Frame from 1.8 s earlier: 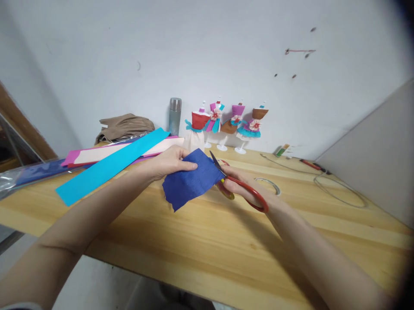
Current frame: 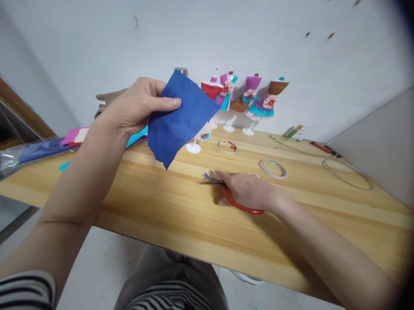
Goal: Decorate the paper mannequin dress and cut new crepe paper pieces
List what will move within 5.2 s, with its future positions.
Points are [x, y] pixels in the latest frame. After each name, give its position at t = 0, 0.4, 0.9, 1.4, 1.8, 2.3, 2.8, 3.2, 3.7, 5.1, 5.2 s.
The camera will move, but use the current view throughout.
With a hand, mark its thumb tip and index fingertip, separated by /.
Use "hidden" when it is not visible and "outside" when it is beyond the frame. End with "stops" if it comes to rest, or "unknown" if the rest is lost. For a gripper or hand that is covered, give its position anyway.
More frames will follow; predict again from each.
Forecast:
dark blue crepe paper sheet: [180, 116] [183, 116] [187, 122] [187, 123] [186, 125] [189, 132] [191, 145] [200, 154] [204, 157] [219, 135] [220, 135]
small dark blue paper scrap: [207, 177] [205, 174] [204, 175] [209, 165] [241, 144] [256, 168] [266, 179] [278, 192] hidden hidden hidden
left hand: [183, 104]/[181, 106] [182, 101]/[185, 109] [185, 107]/[187, 111] [189, 111]/[188, 113] [188, 113]/[189, 117] [195, 121]/[193, 120] [200, 134]/[198, 135] [205, 142]/[203, 145] [212, 142]/[210, 146] [212, 134]/[210, 132] [210, 134]/[210, 131]
right hand: [219, 201]/[214, 180] [213, 173]/[213, 174] [210, 176]/[211, 181] [212, 166]/[213, 168] [248, 145]/[241, 148] [264, 170]/[256, 171] [254, 162]/[252, 165] [250, 142]/[248, 145] [233, 137]/[218, 140] [230, 137]/[232, 138] [231, 139]/[233, 138]

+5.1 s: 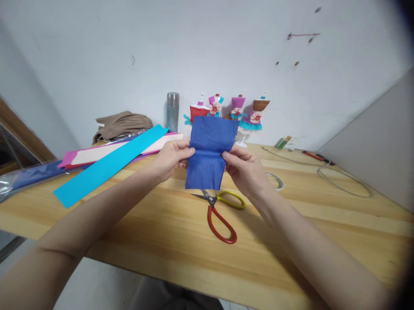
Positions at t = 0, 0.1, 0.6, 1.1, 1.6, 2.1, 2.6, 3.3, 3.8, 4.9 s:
dark blue crepe paper sheet: [210, 153] [211, 153] [207, 171] [202, 179] [207, 181] [208, 182] [210, 183] [208, 176] [212, 180] [184, 164]
scissors with red and yellow handles: [220, 208] [220, 208] [220, 208] [220, 208] [220, 208] [220, 208] [220, 208] [220, 208] [220, 208] [230, 194]
left hand: [202, 153]/[202, 150] [201, 153]/[201, 150] [199, 141]/[201, 153] [207, 163]/[200, 163] [207, 164]/[199, 170] [208, 168]/[201, 171] [206, 168]/[202, 175] [208, 174]/[204, 175] [214, 173]/[210, 178] [182, 161]/[180, 164]
right hand: [219, 155]/[222, 156] [221, 157]/[223, 156] [220, 152]/[221, 159] [207, 166]/[212, 168] [206, 165]/[213, 171] [205, 169]/[211, 172] [208, 164]/[213, 169] [209, 163]/[219, 169] [209, 167]/[217, 174] [231, 201]/[226, 193]

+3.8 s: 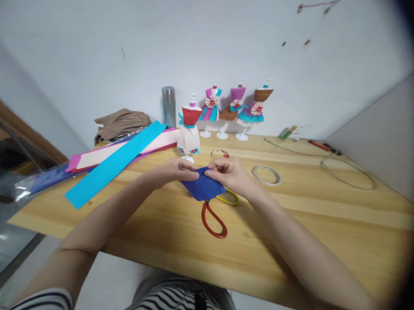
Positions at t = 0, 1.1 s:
dark blue crepe paper sheet: [203, 185] [178, 168]
scissors with red and yellow handles: [214, 208] [223, 193]
left hand: [204, 181]/[201, 183] [175, 167]/[175, 167]
right hand: [201, 173]/[209, 178] [224, 200]/[220, 192]

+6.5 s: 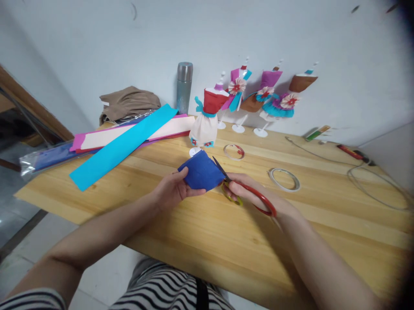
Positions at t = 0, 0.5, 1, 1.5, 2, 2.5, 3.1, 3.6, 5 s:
dark blue crepe paper sheet: [201, 171] [202, 171] [200, 171] [187, 161] [175, 149] [179, 155] [178, 155] [181, 158] [186, 164]
scissors with red and yellow handles: [237, 187] [237, 187] [234, 186] [234, 193] [220, 204] stops
thin dark blue paper strip: hidden hidden [216, 165] [215, 171] [201, 190] [223, 185] [254, 179] [264, 191] hidden
left hand: [189, 168]/[198, 165] [190, 168]/[198, 167] [188, 167]/[197, 165] [177, 158]/[183, 154] [167, 151]/[176, 146] [172, 154]/[179, 150] [172, 156]/[181, 152] [175, 158]/[184, 154] [180, 164]/[188, 161]
right hand: [230, 185]/[229, 195] [224, 184]/[226, 194] [219, 185]/[232, 193] [213, 194]/[224, 192] [221, 209]/[210, 188] [208, 185]/[204, 186] [263, 179]/[264, 182] [273, 189]/[272, 193] [277, 194]/[275, 199]

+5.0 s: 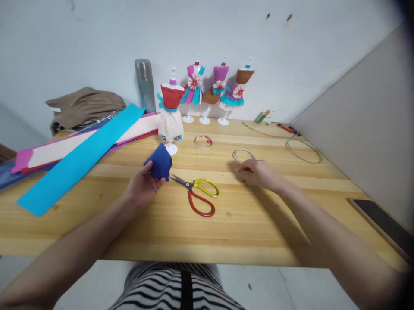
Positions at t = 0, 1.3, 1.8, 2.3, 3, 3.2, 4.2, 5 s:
dark blue crepe paper sheet: [159, 163] [159, 164] [163, 164] [172, 172] [172, 170] [174, 170] [167, 170] [163, 162]
left hand: [153, 164]/[160, 159] [153, 165]/[163, 158] [156, 165]/[162, 159] [167, 166]/[169, 171] [170, 173]/[171, 169] [169, 169]/[165, 177] [161, 162]/[156, 174] [160, 161]/[158, 172]

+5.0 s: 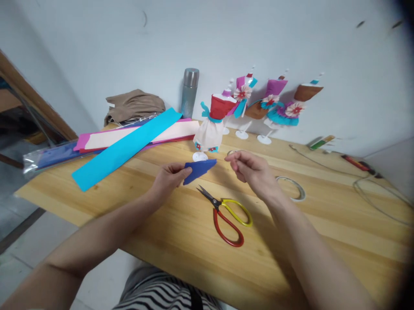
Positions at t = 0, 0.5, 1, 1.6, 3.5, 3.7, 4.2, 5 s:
dark blue crepe paper sheet: [198, 170] [207, 191] [205, 194] [205, 196] [206, 197] [207, 195] [205, 193] [204, 194]
mini mannequin in red and cream paper dress: [214, 121] [214, 121] [214, 121] [216, 124] [208, 127] stops
left hand: [196, 168]/[190, 178] [205, 185]/[192, 196] [204, 187]/[185, 198] [204, 189]/[188, 198] [207, 192]/[191, 201] [208, 190]/[193, 198] [206, 186]/[194, 193] [206, 187]/[191, 195]
right hand: [230, 163]/[225, 161] [231, 153]/[230, 156] [228, 109]/[238, 89] [227, 90]/[229, 90] [243, 78]/[236, 90] [229, 147]/[233, 144] [199, 156]/[209, 130] [206, 148]/[205, 148]

